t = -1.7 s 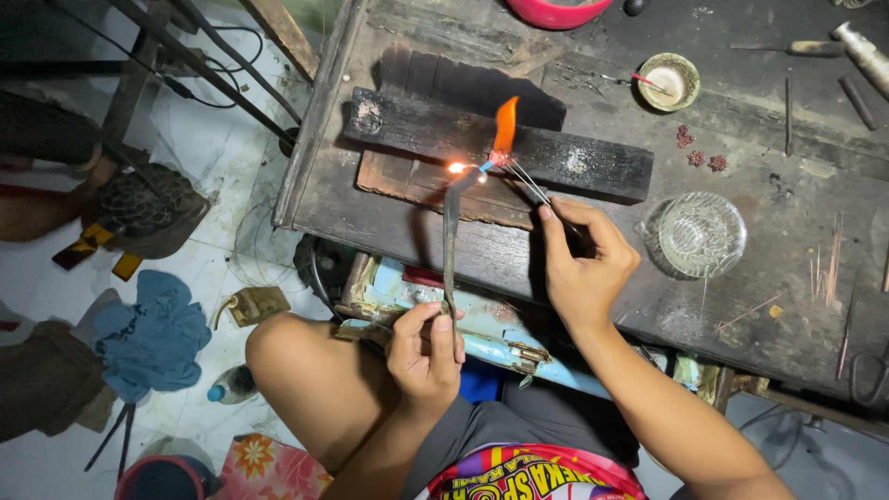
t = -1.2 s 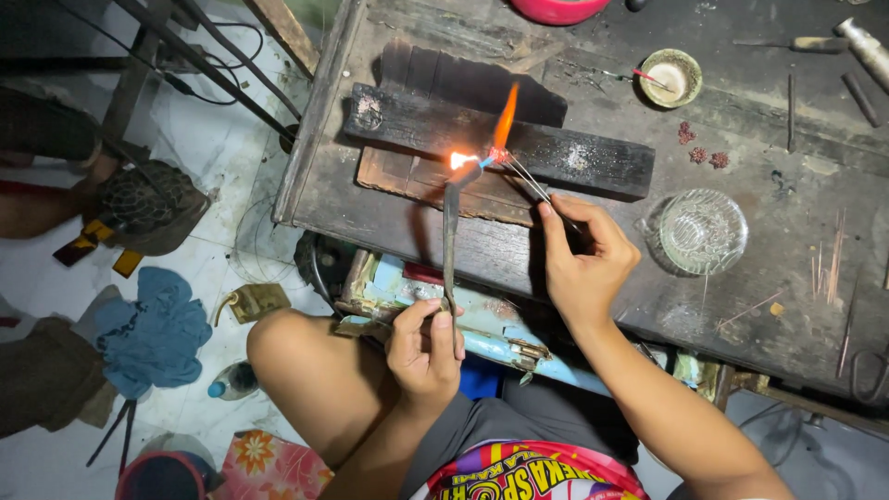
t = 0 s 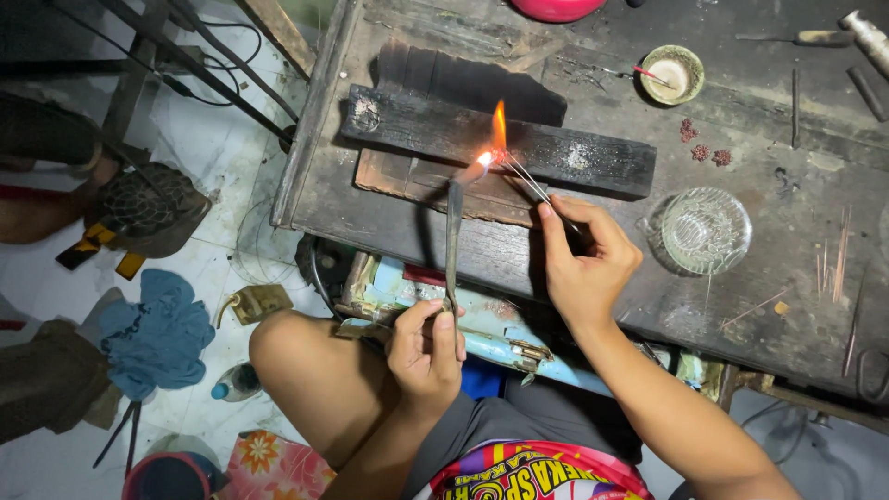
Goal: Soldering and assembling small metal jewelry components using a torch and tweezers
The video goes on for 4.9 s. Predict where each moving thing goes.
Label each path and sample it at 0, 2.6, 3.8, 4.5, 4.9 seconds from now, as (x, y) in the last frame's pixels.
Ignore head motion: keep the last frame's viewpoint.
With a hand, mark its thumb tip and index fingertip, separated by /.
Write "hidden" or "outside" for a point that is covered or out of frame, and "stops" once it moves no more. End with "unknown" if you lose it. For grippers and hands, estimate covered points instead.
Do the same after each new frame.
gas soldering torch: (451, 242) (447, 236) outside hidden hidden
metal tweezers: (532, 182) (507, 244) stops
left hand: (444, 321)/(442, 307) (442, 302)/(438, 287) (59, 289)/outside (247, 53)/(243, 51) (286, 97)/(290, 87)

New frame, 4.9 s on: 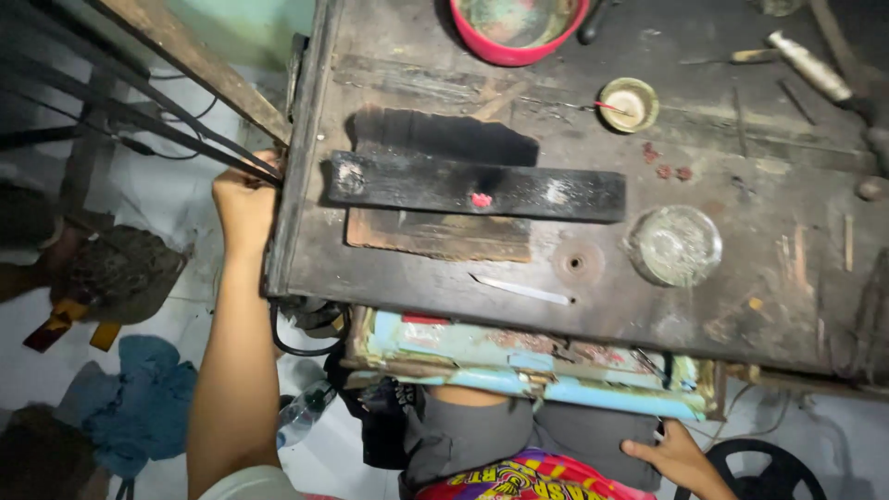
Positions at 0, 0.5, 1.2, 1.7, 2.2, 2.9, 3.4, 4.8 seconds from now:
metal tweezers: (522, 289) (522, 289) (505, 296) (430, 320) (427, 225) (426, 190) (433, 199) (451, 233)
small metal flower piece: (481, 200) (481, 200) (481, 200) (481, 200) (481, 200) (481, 200) (484, 201) (531, 271)
light blue tool drawer: (531, 365) (531, 365) (525, 367) (521, 361) (525, 392) (536, 387) (533, 388) (530, 399)
left hand: (274, 167)/(276, 157) (220, 260)/(220, 249) (554, 323)/(565, 309) (448, 353)/(444, 358) (401, 271)/(411, 267) (404, 213)/(418, 205) (413, 222)/(425, 215) (448, 263)/(450, 259)
right hand: (625, 435)/(642, 418) (669, 442)/(677, 432) (640, 440)/(660, 417) (633, 427)/(642, 416) outside/(635, 482) (620, 487)/(625, 475) (618, 487)/(623, 471) (616, 497)/(624, 465)

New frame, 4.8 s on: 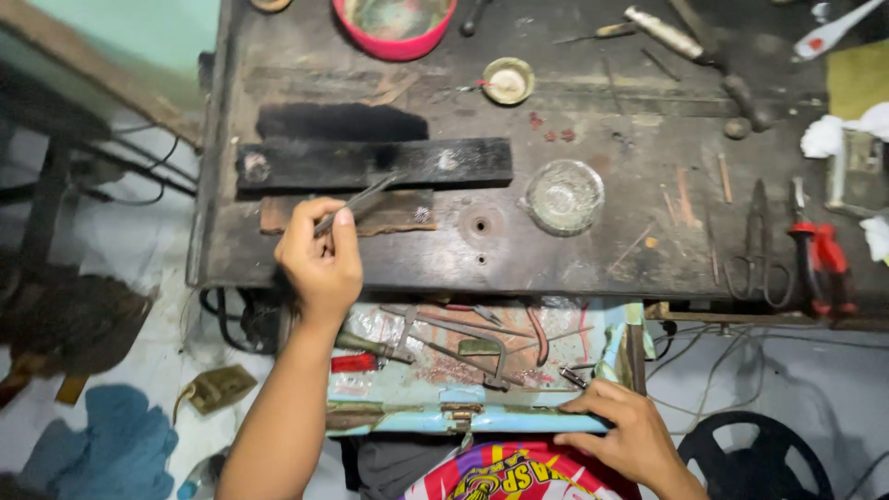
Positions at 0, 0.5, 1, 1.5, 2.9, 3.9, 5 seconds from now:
metal tweezers: (357, 200) (371, 224) (381, 229) (387, 226) (537, 221) (449, 248) (437, 217)
ribbed glass bowl: (565, 196) (565, 196) (565, 196) (563, 197) (558, 219) (590, 101) (579, 82)
left hand: (340, 213)/(343, 211) (359, 228)/(362, 232) (372, 232)/(375, 234) (375, 233)/(380, 235) (527, 226)/(527, 222) (434, 237)/(439, 233) (434, 236)/(444, 230)
right hand: (556, 442)/(561, 411) (582, 329)/(588, 309) (556, 250)/(609, 197) (539, 234)/(608, 175) (543, 256)/(626, 184) (579, 126)/(640, 69) (548, 161)/(554, 146)

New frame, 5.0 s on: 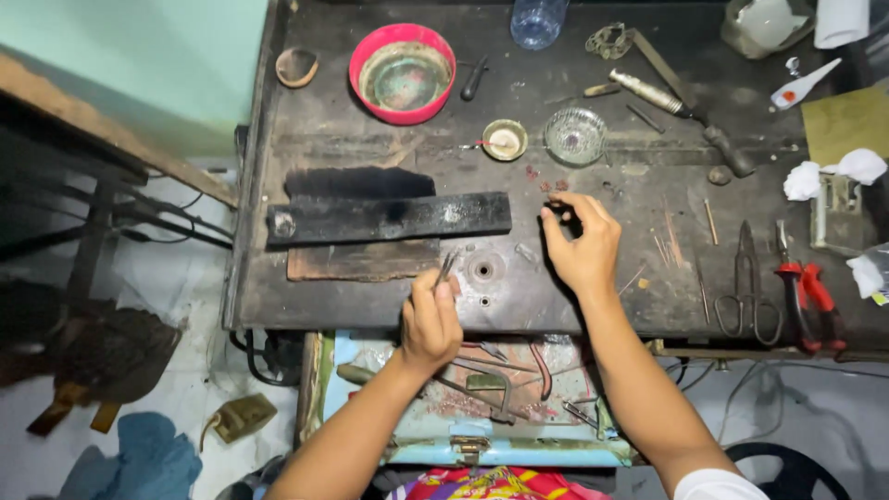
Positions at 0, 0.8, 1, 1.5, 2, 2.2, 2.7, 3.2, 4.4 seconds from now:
metal tweezers: (444, 271) hidden hidden hidden (252, 237) (242, 242) (244, 244) hidden hidden
long black charcoal block: (389, 219) (387, 219) (386, 226) (386, 227) (386, 222) (378, 226) (377, 225) (389, 222) (422, 246)
left hand: (442, 288)/(451, 282) (243, 239)/(258, 239) (231, 238)/(251, 228) (246, 229)/(251, 213) (253, 231)/(259, 222) (244, 237)/(248, 224) (245, 237)/(247, 229) (265, 236)/(266, 226) (300, 221)/(279, 198)
right hand: (544, 215)/(548, 203) (506, 243)/(511, 224) (508, 233)/(511, 218) (512, 217)/(514, 208) (495, 245)/(512, 215) (489, 255)/(506, 219) (491, 255)/(506, 221) (495, 252)/(520, 219) (536, 284)/(564, 286)

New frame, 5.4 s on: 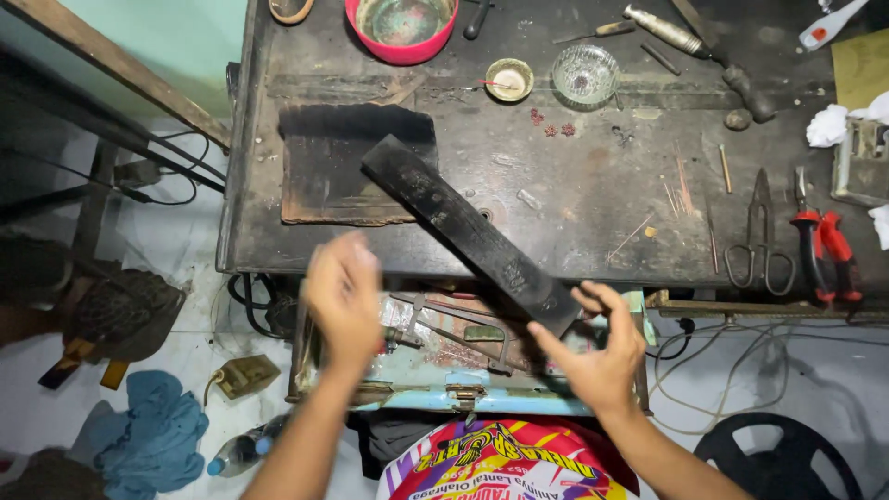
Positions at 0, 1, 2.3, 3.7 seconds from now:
long black charcoal block: (469, 233) (396, 261) (326, 161) (313, 155)
left hand: (373, 256)/(375, 241) (445, 383)/(389, 361) (227, 190)/(207, 145) (441, 269)/(452, 263)
right hand: (533, 327)/(585, 287) (455, 371)/(459, 332) (453, 186)/(471, 149) (634, 130)/(629, 137)

